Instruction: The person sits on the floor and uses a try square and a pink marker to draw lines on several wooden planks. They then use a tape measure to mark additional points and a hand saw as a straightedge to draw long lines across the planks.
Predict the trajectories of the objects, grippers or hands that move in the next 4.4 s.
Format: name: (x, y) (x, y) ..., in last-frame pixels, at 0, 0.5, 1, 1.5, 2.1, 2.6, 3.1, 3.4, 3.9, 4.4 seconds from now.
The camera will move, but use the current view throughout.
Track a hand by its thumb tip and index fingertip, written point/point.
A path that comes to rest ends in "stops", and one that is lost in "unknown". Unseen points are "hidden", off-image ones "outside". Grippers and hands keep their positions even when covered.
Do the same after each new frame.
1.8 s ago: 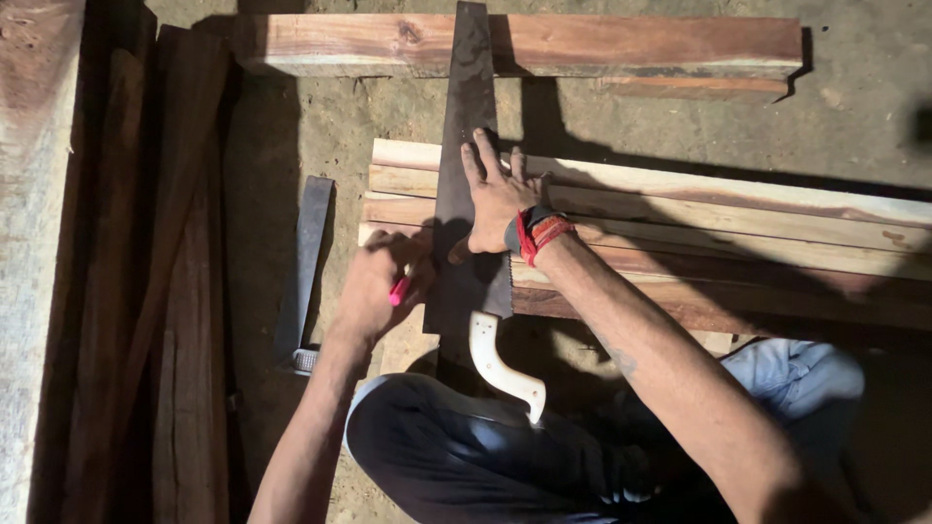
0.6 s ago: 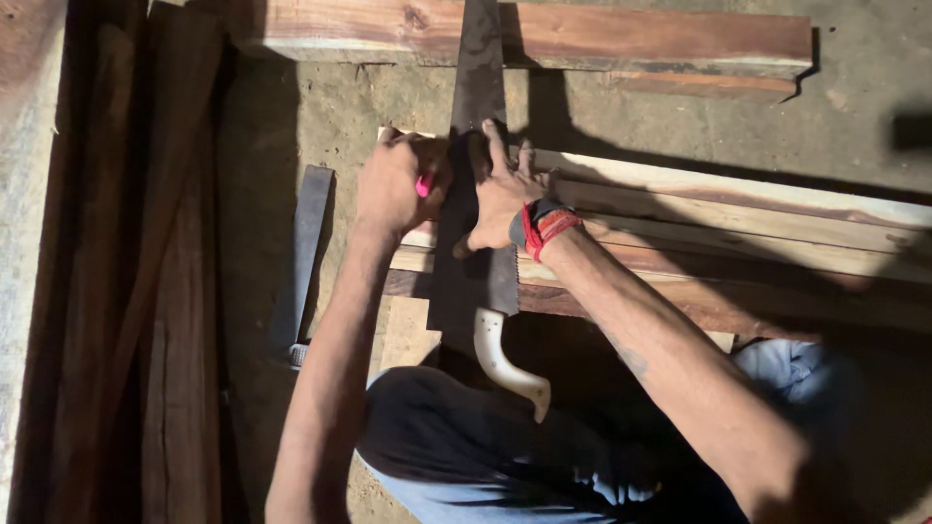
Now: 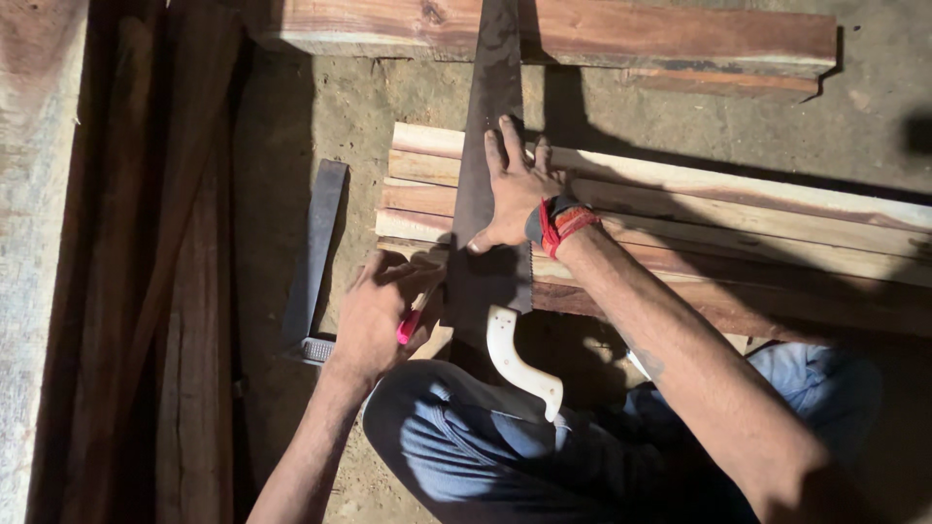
pink-capped marker: (409, 325) (418, 297) (410, 344) (413, 220) (422, 254) (405, 331) (358, 349) (365, 348) (422, 312) (418, 312)
left hand: (428, 312)/(440, 270) (435, 288)/(441, 258) (427, 328)/(439, 286) (426, 211)/(429, 171) (439, 250)/(445, 225) (428, 310)/(436, 282) (404, 337)/(399, 338) (403, 325)/(406, 321) (456, 296)/(460, 294) (454, 296)/(451, 291)
right hand: (476, 255)/(492, 131) (473, 251)/(491, 131) (474, 256)/(492, 132) (474, 256)/(488, 140) (473, 254)/(490, 131) (474, 255)/(491, 130) (474, 256)/(491, 130) (476, 257)/(494, 130) (473, 217)/(500, 128) (468, 205)/(497, 123)

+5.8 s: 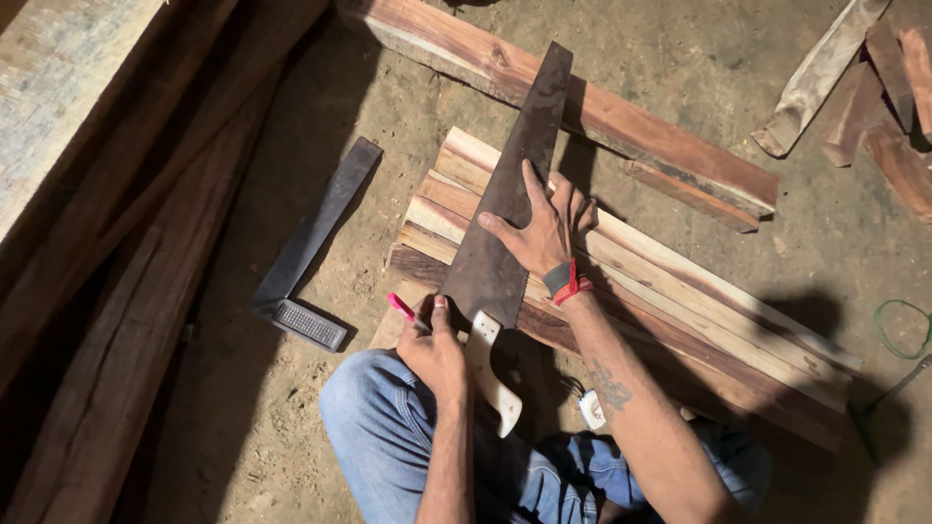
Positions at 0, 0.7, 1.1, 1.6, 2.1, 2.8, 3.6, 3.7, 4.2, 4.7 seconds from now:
pink-capped marker: (406, 310) (404, 311) (404, 312) (404, 312) (406, 310) (403, 313) (404, 310) (406, 309) (406, 308) (475, 158)
left hand: (438, 302)/(437, 296) (439, 301)/(438, 299) (439, 302)/(436, 299) (439, 301)/(436, 298) (439, 300)/(435, 297) (439, 302)/(437, 300) (440, 300)/(437, 297) (440, 300)/(438, 296) (433, 304)/(424, 294) (508, 143)/(501, 132)
right hand: (481, 224)/(528, 163) (481, 224)/(527, 164) (480, 224)/(526, 164) (479, 225)/(526, 165) (479, 224)/(524, 166) (480, 224)/(524, 167) (474, 265)/(517, 165) stops

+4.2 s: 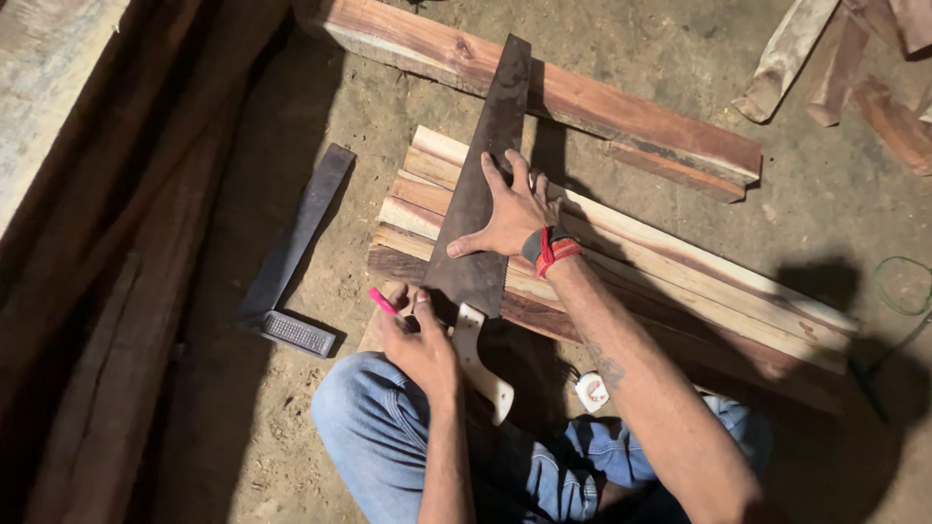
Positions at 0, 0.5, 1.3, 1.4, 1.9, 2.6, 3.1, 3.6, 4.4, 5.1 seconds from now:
pink-capped marker: (387, 306) (440, 150) (434, 172) (442, 153) (439, 187) (404, 268) (399, 260) (398, 243) (396, 279) (391, 276)
left hand: (414, 299)/(405, 290) (470, 132)/(463, 122) (456, 170)/(460, 158) (461, 154)/(464, 141) (454, 181)/(462, 160) (424, 261)/(431, 239) (420, 260)/(433, 232) (419, 249)/(432, 220) (415, 277)/(425, 249) (419, 273)/(424, 252)

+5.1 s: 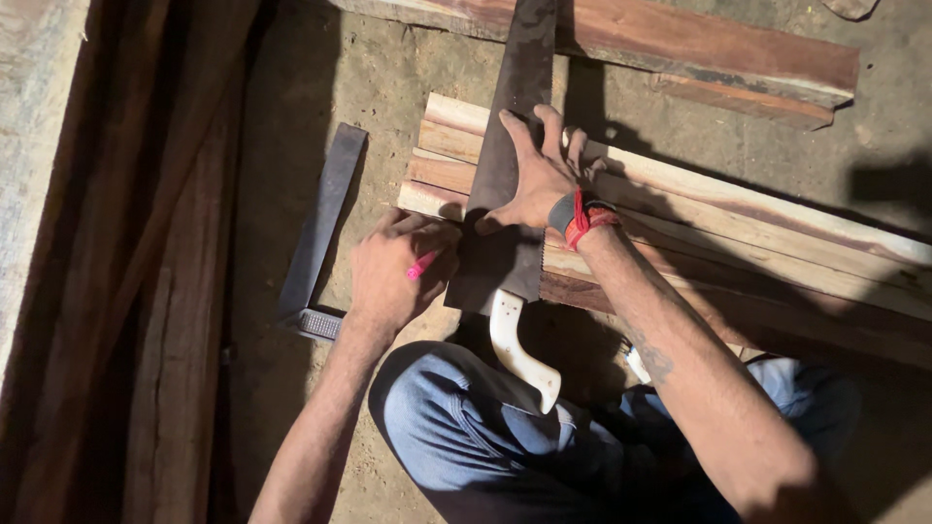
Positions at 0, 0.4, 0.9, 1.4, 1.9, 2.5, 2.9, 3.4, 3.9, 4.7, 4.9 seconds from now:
pink-capped marker: (421, 266) (423, 274) (426, 267) (413, 325) (333, 318) (415, 266) (398, 266) stops
hand saw with white handle: (507, 195) (506, 196) (506, 196) (505, 198) (510, 194) (515, 194) (491, 185) stops
left hand: (450, 260)/(454, 236) (445, 273)/(457, 249) (448, 275)/(458, 249) (430, 325)/(447, 292) (404, 303)/(409, 288) (457, 266)/(458, 265) (435, 262)/(433, 253) stops
right hand: (486, 231)/(506, 116) (483, 231)/(503, 115) (485, 231)/(505, 117) (481, 238)/(504, 118) (483, 231)/(511, 110) (487, 223)/(516, 105) (465, 209)/(493, 91) (461, 208)/(489, 86) (462, 207)/(500, 88) (457, 206)/(499, 82) (464, 203)/(504, 90)

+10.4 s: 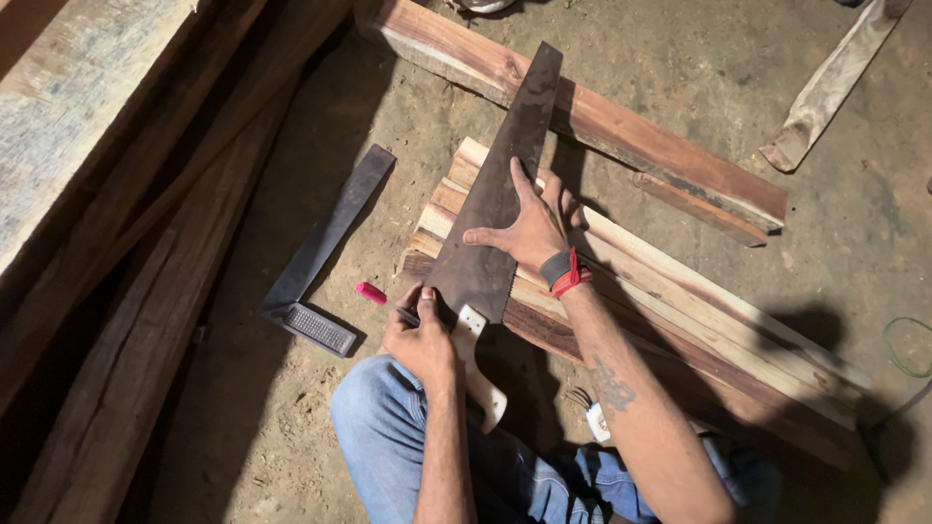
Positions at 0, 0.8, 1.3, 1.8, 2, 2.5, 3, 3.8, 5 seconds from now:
pink-capped marker: (383, 300) (386, 303) (385, 300) (386, 301) (386, 299) (387, 297) (384, 297) (374, 299) (468, 163)
left hand: (424, 292)/(421, 286) (425, 295)/(419, 285) (427, 290)/(423, 286) (426, 293)/(423, 285) (427, 293)/(423, 286) (426, 291)/(421, 285) (426, 293)/(422, 287) (422, 294)/(417, 292) (487, 164)/(481, 158)
right hand: (463, 244)/(518, 159) (463, 246)/(517, 161) (466, 244)/(518, 160) (464, 244)/(518, 159) (464, 244)/(518, 159) (471, 255)/(519, 158) (472, 262)/(521, 158) (466, 272)/(512, 165) (459, 268)/(512, 174)

